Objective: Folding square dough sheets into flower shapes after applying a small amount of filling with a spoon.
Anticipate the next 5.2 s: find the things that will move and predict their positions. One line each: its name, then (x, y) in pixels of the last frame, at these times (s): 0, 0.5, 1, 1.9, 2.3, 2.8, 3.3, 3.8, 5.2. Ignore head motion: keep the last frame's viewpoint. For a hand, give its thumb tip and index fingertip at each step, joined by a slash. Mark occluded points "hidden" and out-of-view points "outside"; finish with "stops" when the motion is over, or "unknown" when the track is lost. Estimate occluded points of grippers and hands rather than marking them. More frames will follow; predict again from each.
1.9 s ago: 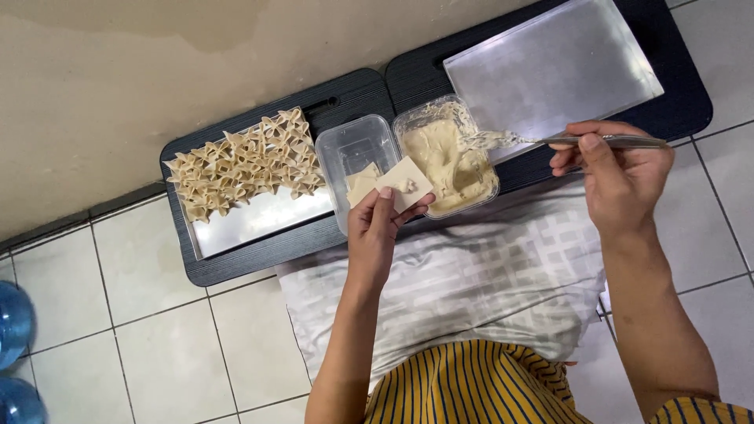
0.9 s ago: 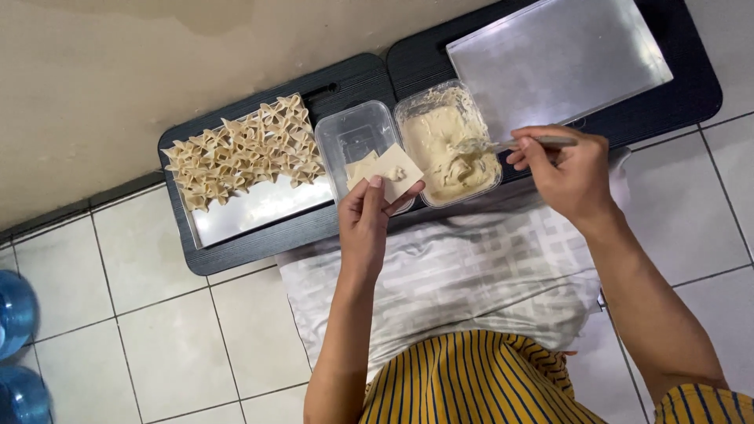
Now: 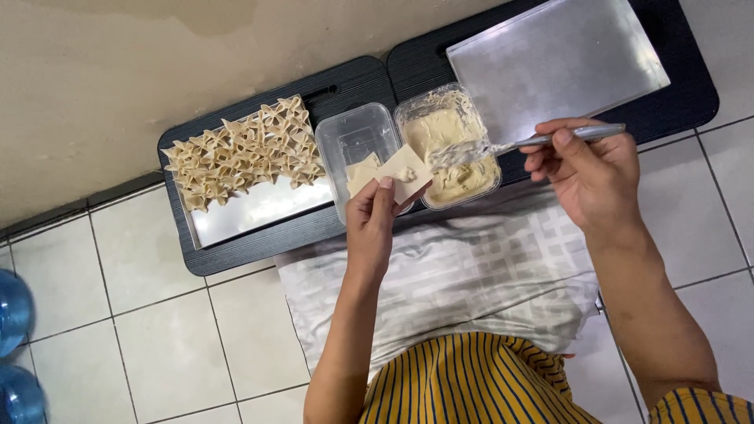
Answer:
metal fork: (525, 143) (508, 172) (503, 196) (503, 190) (507, 185) (506, 200) (516, 187) (515, 193) (514, 194)
square dough sheet with filling: (405, 173) (395, 169) (391, 166) (390, 161) (392, 163) (392, 164) (405, 163) (402, 163) (406, 172)
left hand: (386, 182)/(401, 203) (376, 177)/(403, 181) (378, 181)/(404, 197) (379, 184)/(408, 184) (378, 181)/(408, 193) (381, 186)/(409, 179) (393, 188)/(422, 185) (393, 197)/(413, 171) (387, 185)/(398, 214)
right hand: (558, 136)/(543, 128) (539, 184)/(525, 171) (519, 213)/(511, 206) (518, 208)/(508, 193) (528, 207)/(522, 187) (526, 216)/(518, 199) (552, 203)/(534, 186) (531, 213)/(523, 202) (542, 207)/(525, 195)

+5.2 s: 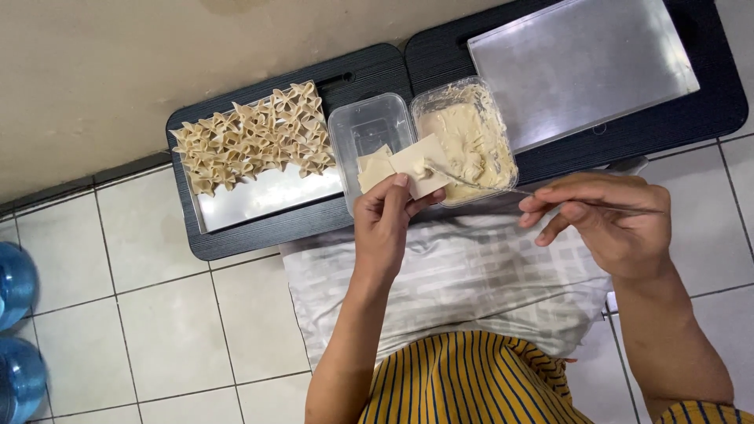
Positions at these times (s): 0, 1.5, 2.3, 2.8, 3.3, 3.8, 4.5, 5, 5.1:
square dough sheet with filling: (423, 167) (423, 161) (420, 169) (419, 168) (416, 163) (419, 166) (415, 172) (407, 173) (409, 172)
left hand: (402, 179)/(412, 210) (414, 187)/(434, 168) (404, 190)/(427, 192) (398, 181)/(416, 208) (406, 189)/(429, 178) (395, 180)/(425, 188) (397, 188)/(407, 215) (386, 188)/(404, 203) (390, 189)/(412, 200)
right hand: (564, 210)/(547, 197) (551, 228)/(541, 207) (556, 224)/(544, 213) (568, 215)/(553, 197) (559, 227)/(556, 208) (576, 209)/(567, 193) (559, 219)/(554, 198) (559, 236)/(552, 220) (556, 238)/(555, 215)

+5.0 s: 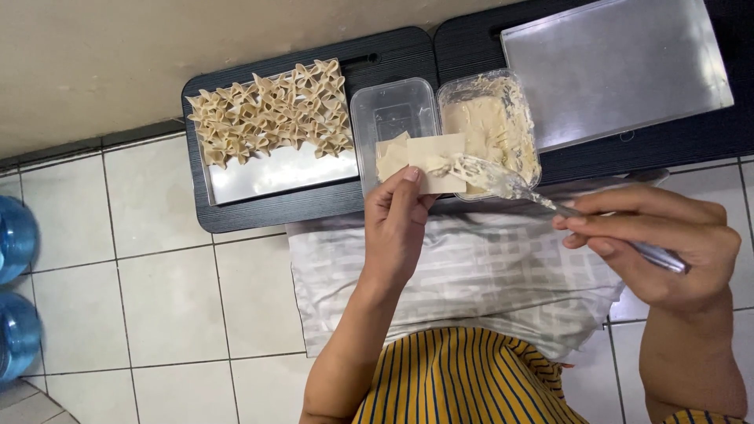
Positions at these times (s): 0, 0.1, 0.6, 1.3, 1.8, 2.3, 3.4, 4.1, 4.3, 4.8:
metal fork: (563, 211) (563, 213) (574, 199) (572, 207) (569, 211) (569, 203) (565, 209) (578, 207) (577, 207) (572, 201)
left hand: (414, 177)/(431, 193) (418, 178)/(439, 191) (419, 175)/(435, 200) (429, 183)/(437, 220) (430, 185)/(459, 182) (424, 179)/(447, 195) (415, 175)/(437, 194) (412, 167)/(439, 175) (422, 169)/(444, 187) (419, 166)/(444, 179)
right hand: (585, 241)/(581, 225) (582, 243)/(585, 219) (613, 222)/(593, 198) (588, 223)/(588, 205) (594, 239)/(586, 224) (592, 229)/(585, 204) (590, 236)/(580, 229) (605, 230)/(594, 231) (610, 228)/(600, 226) (636, 226)/(619, 221)

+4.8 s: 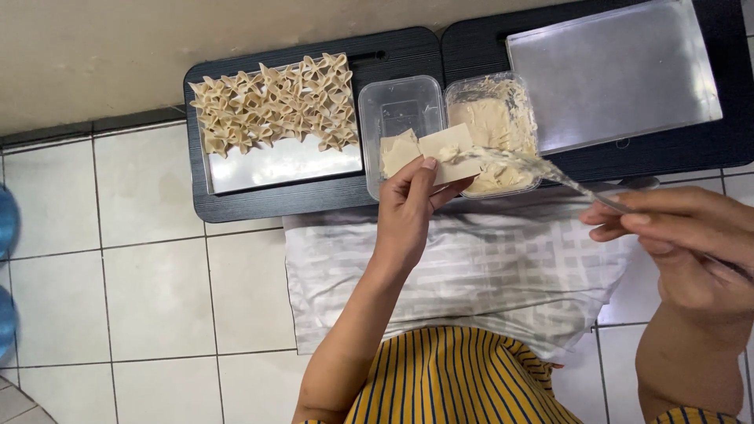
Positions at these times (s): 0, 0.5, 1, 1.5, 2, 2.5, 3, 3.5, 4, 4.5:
metal fork: (598, 198) (560, 169) (544, 155) stops
square dough sheet with filling: (449, 154) (436, 156) (444, 163) (484, 181) (500, 186) (496, 193) stops
left hand: (431, 162)/(455, 176) (418, 163)/(441, 169) (421, 170)/(448, 176) (462, 196)/(490, 197) (466, 208)/(487, 171) (473, 216)/(479, 167) (472, 216)/(473, 167) (471, 216)/(471, 172) (467, 215)/(472, 170) (475, 213)/(471, 173)
right hand: (646, 228)/(630, 223) (584, 196)/(574, 173) (551, 225)/(554, 178) (500, 211)/(511, 193) (523, 213)/(536, 194) (522, 218)/(533, 199) (517, 217)/(528, 194) (518, 212)/(527, 189) (520, 210)/(530, 189) (514, 212)/(529, 191)

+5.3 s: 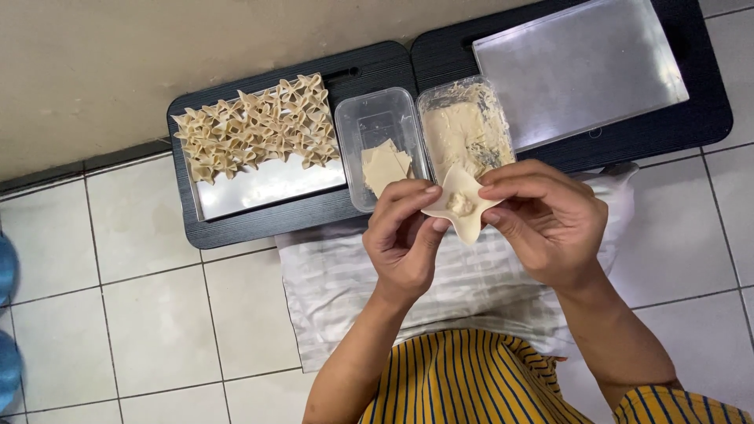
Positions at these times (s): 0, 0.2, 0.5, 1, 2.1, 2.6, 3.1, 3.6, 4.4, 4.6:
square dough sheet with filling: (461, 204) (462, 207) (459, 211) (462, 218) (465, 235) (468, 243) stops
left hand: (449, 219)/(438, 196) (451, 222)/(440, 199) (445, 222)/(436, 201) (452, 226)/(432, 207) (456, 236)/(439, 231) (455, 235)/(436, 233) (456, 239)/(438, 226) (455, 243)/(439, 227) (453, 238)/(443, 235) (454, 240)/(442, 235)
right hand: (481, 216)/(486, 195) (483, 219)/(494, 193) (482, 220)/(491, 199) (482, 224)/(497, 210) (483, 230)/(493, 227) (484, 239)/(508, 219) (485, 243)/(503, 229) (482, 235)/(505, 222) (478, 236)/(499, 230) (474, 234)/(498, 233)

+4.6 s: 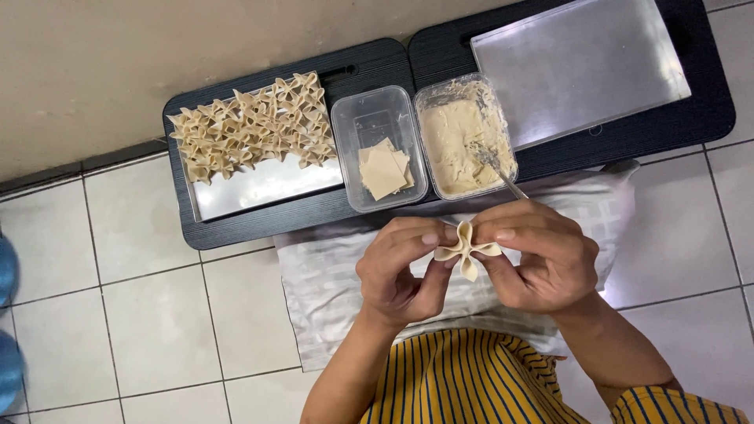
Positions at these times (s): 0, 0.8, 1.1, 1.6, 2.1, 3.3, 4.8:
square dough sheet with filling: (465, 249) (465, 251) (462, 252) (422, 233) (330, 229) (270, 158) (288, 161)
left hand: (453, 242)/(441, 238) (451, 242)/(437, 238) (449, 242)/(435, 237) (407, 235)/(396, 217) (321, 223)/(315, 200) (238, 233)/(248, 222) (290, 192)/(285, 183)
right hand: (473, 235)/(497, 235) (474, 240)/(497, 241) (474, 242)/(492, 243) (437, 241)/(452, 212) (342, 221)/(334, 218) (271, 158)/(274, 153) (309, 154)/(299, 143)

